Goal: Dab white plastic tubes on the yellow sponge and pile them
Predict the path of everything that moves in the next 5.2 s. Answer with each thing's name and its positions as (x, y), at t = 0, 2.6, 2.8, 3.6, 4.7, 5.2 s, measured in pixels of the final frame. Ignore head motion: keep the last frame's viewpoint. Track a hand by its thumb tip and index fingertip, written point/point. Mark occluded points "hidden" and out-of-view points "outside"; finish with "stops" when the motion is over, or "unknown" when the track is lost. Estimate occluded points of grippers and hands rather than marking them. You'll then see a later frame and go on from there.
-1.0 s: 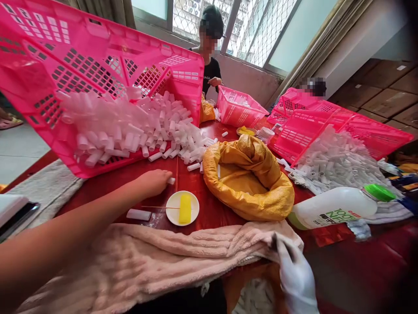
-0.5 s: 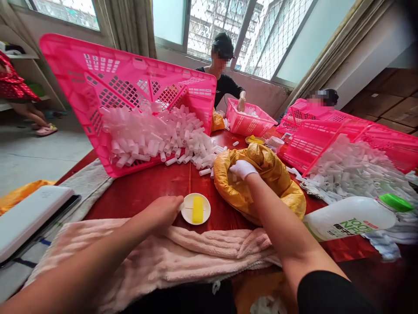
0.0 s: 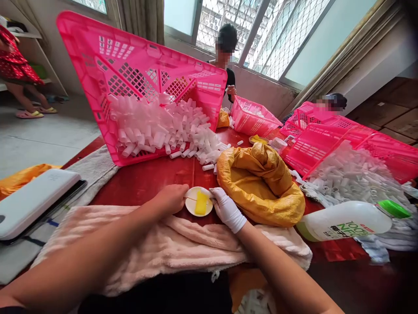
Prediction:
white plastic tube cap: hidden (180, 194) (184, 195) (187, 192) (186, 190) (193, 196)
white plastic tube: hidden hidden hidden (218, 182) (198, 212) (208, 192)
left hand: (184, 197)/(185, 197) (178, 196)/(178, 196) (182, 197)/(182, 198) (185, 196)/(184, 195) (186, 196)/(183, 194) (194, 200)/(192, 199)
right hand: (212, 197)/(206, 192) (258, 185)/(261, 188) (253, 186)/(258, 194) (222, 185)/(217, 178) (204, 224)/(199, 228) (215, 192)/(215, 186)

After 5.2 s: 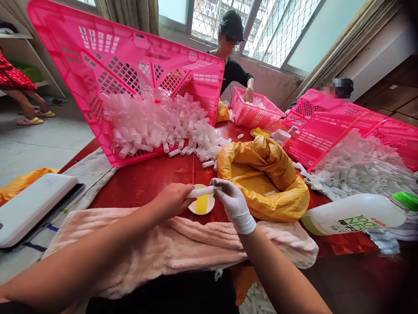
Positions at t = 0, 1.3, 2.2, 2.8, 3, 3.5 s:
white plastic tube cap: (193, 194) (224, 224) hidden hidden hidden hidden
white plastic tube cap: hidden hidden (210, 159) (180, 188) (184, 189) (186, 189)
white plastic tube: (270, 193) (270, 193) (270, 193) (217, 182) (207, 189) (204, 201)
left hand: (193, 198)/(192, 197) (226, 236)/(220, 235) (208, 165)/(207, 166) (178, 190)/(178, 192) (182, 192)/(182, 194) (178, 192)/(183, 193)
right hand: (214, 190)/(214, 183) (253, 196)/(249, 198) (289, 203)/(284, 196) (226, 184)/(222, 178) (211, 194)/(205, 188) (214, 207)/(204, 202)

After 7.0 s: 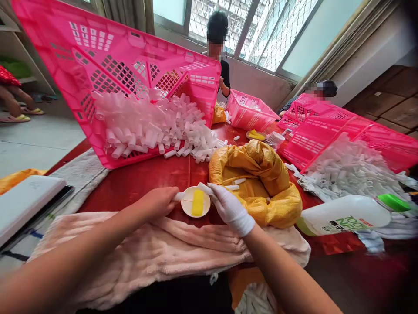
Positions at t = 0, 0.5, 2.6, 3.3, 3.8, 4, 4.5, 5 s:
white plastic tube: (206, 188) (200, 196) hidden hidden hidden hidden hidden hidden
white plastic tube cap: hidden hidden hidden (181, 189) (186, 190) (188, 189) (185, 189) (192, 198)
white plastic tube: (240, 181) (240, 181) (240, 181) (224, 180) (201, 195) (200, 198) (196, 211) (202, 197)
left hand: (174, 199)/(174, 201) (176, 198)/(176, 199) (202, 158)/(199, 156) (179, 192)/(181, 187) (180, 194)/(183, 187) (179, 193)/(183, 186) (180, 193)/(183, 188) (191, 203)/(193, 200)
right hand: (214, 194)/(207, 184) (210, 202)/(201, 197) (305, 259)/(303, 254) (227, 180)/(226, 178) (209, 201)/(201, 196) (211, 203)/(201, 200) (204, 219)/(197, 218) (210, 196)/(210, 191)

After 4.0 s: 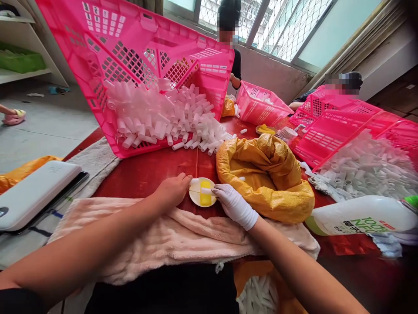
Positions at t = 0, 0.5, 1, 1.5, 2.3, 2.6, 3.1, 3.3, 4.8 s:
white plastic tube cap: (195, 181) (192, 181) (199, 191) (228, 211) hidden hidden hidden hidden hidden
white plastic tube: (207, 191) (203, 203) (210, 189) hidden hidden hidden hidden hidden hidden
white plastic tube: (241, 179) (241, 179) (241, 179) (241, 179) (241, 179) (234, 178) (221, 187) (215, 180) (203, 199)
white plastic tube cap: hidden hidden hidden hidden hidden hidden hidden (177, 165) (189, 182)
white plastic tube cap: hidden hidden hidden hidden hidden hidden hidden (161, 153) (144, 178)
left hand: (187, 185)/(190, 178) (187, 185)/(190, 181) (198, 195)/(200, 192) (232, 220)/(227, 220) (201, 154)/(201, 155) (181, 145)/(176, 143) (178, 158)/(180, 158) (176, 167)/(175, 167) (189, 186)/(185, 183)
right hand: (218, 196)/(208, 192) (211, 211)/(204, 209) (218, 188)/(218, 184) (258, 181)/(247, 185) (265, 187)/(260, 185) (238, 179)/(239, 180) (226, 185)/(221, 182) (222, 182)/(216, 177) (212, 203)/(207, 199)

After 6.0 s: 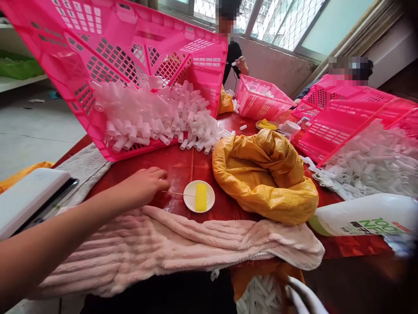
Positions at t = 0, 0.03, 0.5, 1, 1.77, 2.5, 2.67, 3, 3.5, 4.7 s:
yellow woven sack: (264, 176) (264, 176) (258, 173) (259, 176) (256, 180) (254, 171) (249, 181) (247, 177) (252, 177) (260, 177)
white plastic tube cap: hidden hidden (167, 190) (162, 189) (167, 183) (254, 225) (260, 229) (258, 227) (248, 235) (189, 188)
white plastic tube: hidden hidden hidden hidden hidden hidden (259, 178) (258, 177) hidden (202, 198)
left hand: (159, 190)/(169, 193) (156, 189)/(166, 192) (158, 184)/(162, 179) (160, 184)/(170, 188) (166, 188)/(165, 187) (250, 233)/(252, 221) (250, 235)/(252, 225) (248, 236)/(251, 224) (240, 239)/(241, 227) (183, 192)/(182, 192)

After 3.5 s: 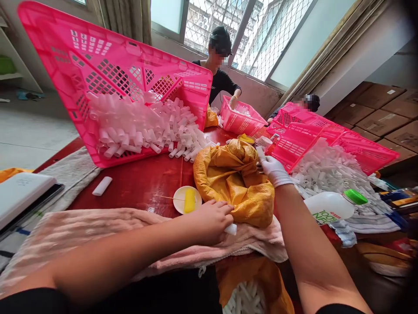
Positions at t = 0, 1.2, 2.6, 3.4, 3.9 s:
white plastic tube cap: (230, 229) (178, 192) (178, 226) (177, 243) (89, 211)
white plastic tube: hidden (191, 200) (203, 217) hidden hidden
left hand: (224, 232)/(224, 223) (173, 196)/(172, 196) (190, 231)/(180, 222) (183, 245)/(180, 249) (101, 229)/(103, 233)

